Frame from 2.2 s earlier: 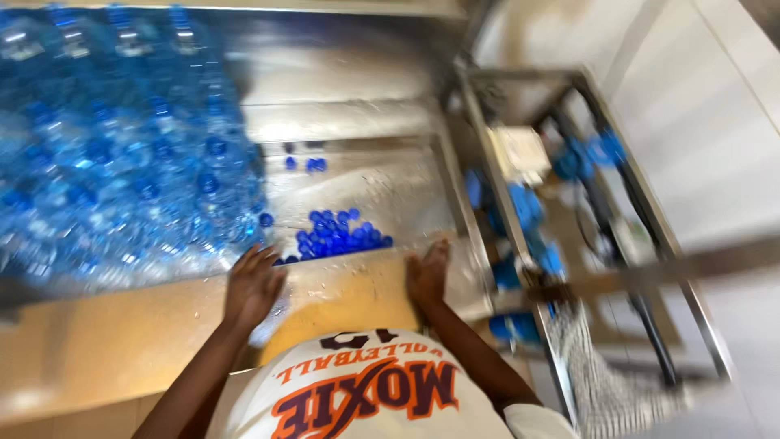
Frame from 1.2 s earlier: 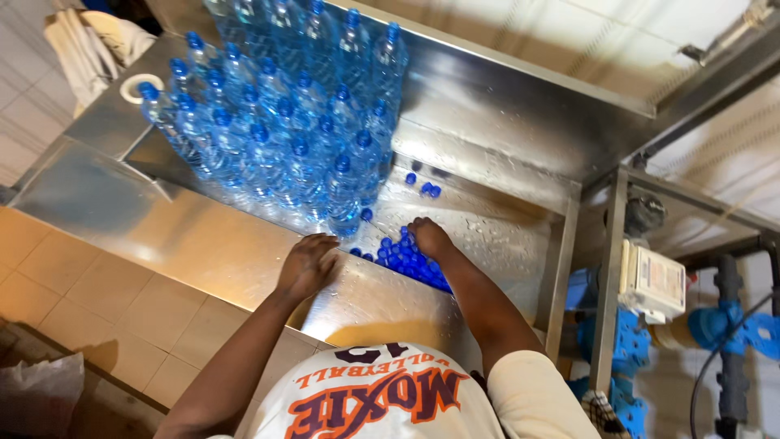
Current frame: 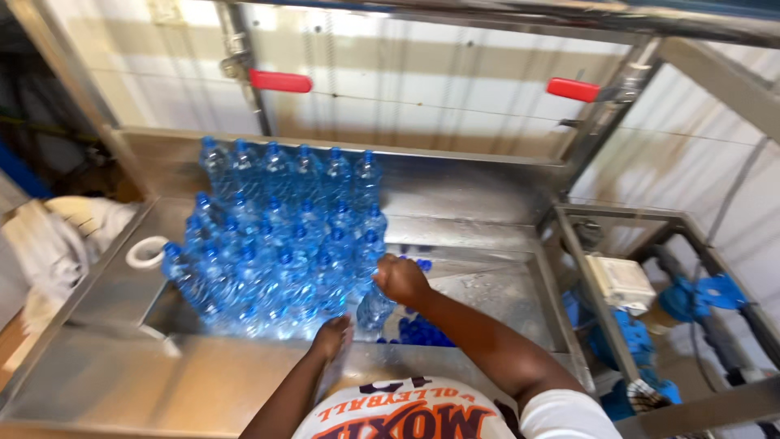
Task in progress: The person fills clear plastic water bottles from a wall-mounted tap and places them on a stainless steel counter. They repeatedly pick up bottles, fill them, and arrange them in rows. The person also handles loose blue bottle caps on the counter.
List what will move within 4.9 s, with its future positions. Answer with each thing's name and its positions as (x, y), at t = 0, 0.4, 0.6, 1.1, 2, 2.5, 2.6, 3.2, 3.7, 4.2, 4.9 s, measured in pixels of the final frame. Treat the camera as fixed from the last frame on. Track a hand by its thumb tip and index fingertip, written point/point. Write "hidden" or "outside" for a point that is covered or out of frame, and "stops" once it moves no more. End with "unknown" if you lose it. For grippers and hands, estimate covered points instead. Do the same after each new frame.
clear blue plastic water bottle: (375, 305) (440, 290) (445, 287) (435, 282) (491, 224) (543, 207) stops
blue bottle cap: hidden (506, 276) (510, 267) (507, 235) (503, 188) (562, 171) (568, 172) stops
left hand: (360, 302)/(360, 307) (385, 276)/(396, 272) (384, 271)/(385, 252) (389, 278)/(386, 277) (426, 284)/(424, 253) (372, 289)/(370, 281) (369, 287)/(366, 279) (377, 297)/(376, 292) (378, 301)/(379, 294) stops
right hand: (364, 274)/(376, 273) (496, 256)/(477, 254) (513, 241)/(491, 247) (486, 234)/(477, 246) (490, 191)/(501, 190) (552, 168)/(564, 168) (554, 167)/(568, 166) (399, 301)/(390, 291) (397, 307)/(388, 299) (360, 206)/(369, 204) (355, 249)/(355, 243)

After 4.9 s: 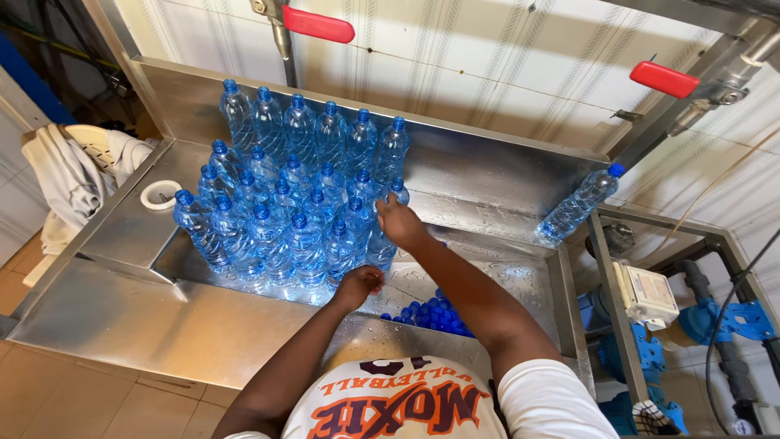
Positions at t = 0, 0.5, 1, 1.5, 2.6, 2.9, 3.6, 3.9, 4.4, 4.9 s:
clear blue plastic water bottle: (381, 244) (424, 274) (440, 276) (451, 259) (553, 197) (547, 205) (552, 196) stops
clear blue plastic water bottle: (397, 194) (397, 194) (397, 194) (397, 194) (404, 210) (406, 215) (421, 256) stops
blue bottle cap: hidden hidden hidden (518, 248) (583, 158) stops
left hand: (390, 277)/(395, 271) (378, 259)/(380, 261) (395, 260)/(398, 280) (409, 253)/(408, 247) (413, 186)/(401, 164) (417, 193)/(410, 173) (445, 258)/(426, 211) (452, 270)/(405, 216) (444, 261)/(416, 238) (445, 266)/(414, 240)
right hand: (374, 217)/(374, 211) (490, 247)/(470, 240) (499, 260)/(508, 261) (518, 229)/(513, 255) (562, 162)/(570, 150) (557, 166)/(598, 130) (431, 252)/(436, 253) (388, 218)/(396, 204) (384, 231)/(394, 215) (410, 236)/(408, 228)

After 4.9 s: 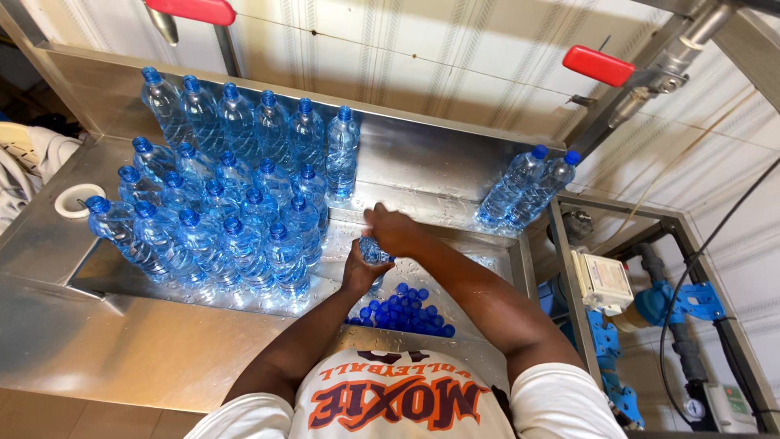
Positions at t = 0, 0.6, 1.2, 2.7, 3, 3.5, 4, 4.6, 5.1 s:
clear blue plastic water bottle: (374, 255) (376, 270) (414, 268) (490, 170) (491, 176) stops
clear blue plastic water bottle: (341, 155) (341, 155) (341, 155) (353, 150) (361, 167) (383, 262) (382, 275) (379, 278) (385, 244)
blue bottle cap: hidden hidden hidden hidden hidden (419, 210) (405, 224) (384, 243) (452, 225)
left hand: (405, 266)/(373, 239) (333, 257)/(357, 281) (361, 248)/(366, 253) (376, 118)/(351, 91) (381, 140)/(369, 124) (400, 234)/(394, 222) (399, 243)/(391, 240) (355, 258)/(353, 280) (331, 237)/(330, 241)
right hand: (367, 237)/(365, 228) (392, 254)/(388, 240) (469, 246)/(471, 239) (482, 149)/(516, 139) (394, 272)/(378, 258) (401, 217)/(401, 217) (370, 229)/(377, 231) (374, 255)/(376, 247) (448, 233)/(447, 217)

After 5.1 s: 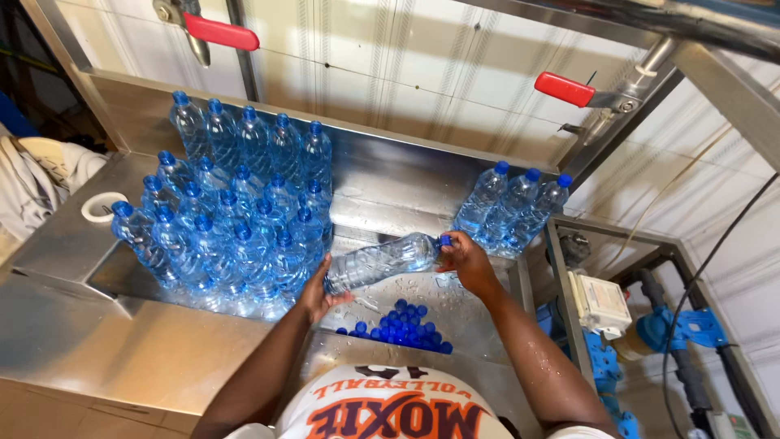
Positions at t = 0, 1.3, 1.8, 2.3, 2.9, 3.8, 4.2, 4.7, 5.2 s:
clear blue plastic water bottle: (384, 261) (440, 204) (443, 206) (451, 195) stops
clear blue plastic water bottle: (290, 268) hidden (293, 269) (309, 280) (367, 297) (384, 278) (382, 273) (402, 274) (404, 198)
blue bottle cap: (445, 241) (454, 174) (467, 159) stops
blue bottle cap: hidden (380, 249) (380, 249) hidden hidden hidden (444, 260) (432, 211) (420, 169)
left hand: (332, 253)/(332, 258) (333, 261)/(321, 231) (306, 250)/(273, 230) (321, 267)/(307, 251) (384, 274)/(355, 225) (343, 267)/(339, 265) (338, 252)/(340, 260) (389, 311)/(385, 290) (339, 246)/(310, 208)
right hand: (444, 252)/(443, 237) (439, 176)/(447, 175) (447, 181)/(465, 159) (375, 283)/(373, 273) (366, 263)/(359, 257) (439, 253)/(430, 252) (432, 271)/(448, 255) (449, 252)/(449, 267) (400, 173)/(415, 171)

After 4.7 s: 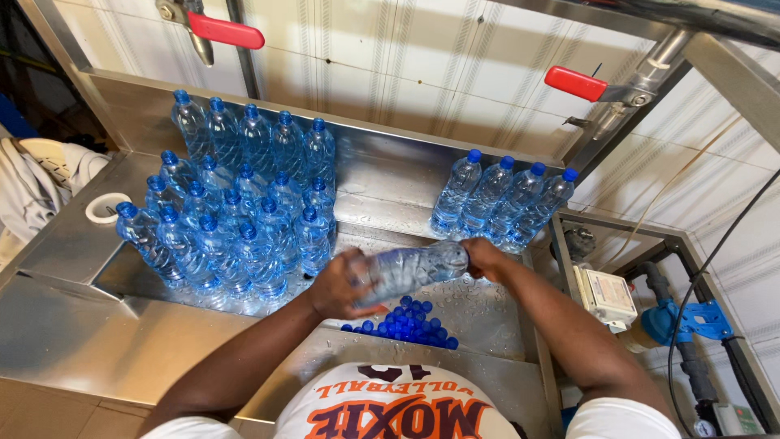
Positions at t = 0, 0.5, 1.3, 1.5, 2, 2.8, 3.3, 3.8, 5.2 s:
clear blue plastic water bottle: (408, 271) (409, 195) (426, 186) stops
clear blue plastic water bottle: (313, 243) (321, 249) (333, 257) (350, 270) (356, 271) (380, 263) (382, 261) (380, 247) (396, 181)
clear blue plastic water bottle: (321, 202) (321, 202) (321, 202) (321, 202) (321, 202) (321, 202) (321, 202) (321, 202) (331, 225)
blue bottle cap: (437, 207) (424, 163) (439, 149) stops
blue bottle cap: hidden hidden hidden (389, 263) (409, 261) (443, 258) (444, 249) (445, 240) (405, 143)
left hand: (395, 307)/(392, 287) (343, 242)/(314, 205) (356, 254)/(321, 226) (374, 274)/(346, 239) (382, 274)/(350, 237) (350, 267)/(332, 246) (335, 248)/(333, 253) (349, 258)/(330, 242) (351, 230)/(313, 212)
right hand: (453, 248)/(454, 262) (404, 168)/(419, 166) (387, 303)/(392, 291) (385, 250)/(379, 259) (337, 241)/(341, 240) (435, 247)/(429, 252) (435, 239)/(441, 243) (444, 220)/(440, 243) (407, 305)/(410, 295)

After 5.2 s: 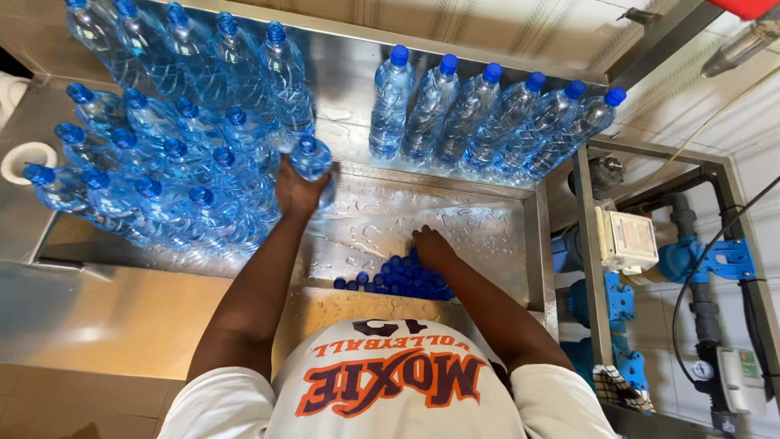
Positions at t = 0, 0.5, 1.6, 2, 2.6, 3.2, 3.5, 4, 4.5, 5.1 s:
clear blue plastic water bottle: (312, 168) (364, 221) (412, 228) (417, 231) (450, 234) (524, 197) (532, 193) stops
clear blue plastic water bottle: (223, 222) (223, 222) (223, 222) (223, 222) (223, 222) (223, 222) (223, 222) (223, 222) (223, 222) (253, 212)
blue bottle cap: hidden hidden (485, 231) hidden hidden (553, 167) (572, 163) stops
pile of blue bottle caps: (406, 278) (406, 278) (406, 278) (406, 278) (406, 278) (406, 278) (406, 278) (389, 270) (341, 243) (338, 245)
left hand: (337, 172)/(289, 152) (388, 232)/(359, 196) (370, 203)/(361, 199) (374, 206)/(371, 207) (427, 266)/(429, 227) (372, 261)/(368, 215) (356, 258)/(348, 217) (346, 291)/(322, 261) (274, 221)/(217, 226) (286, 211)/(228, 199)
right hand: (406, 249)/(409, 237) (397, 197)/(397, 191) (470, 223)/(469, 212) (493, 216)/(481, 223) (506, 207)/(495, 226) (534, 163)/(551, 164) (545, 157)/(581, 152) (404, 294)/(424, 245) (351, 269)/(356, 254) (366, 238)/(373, 237)

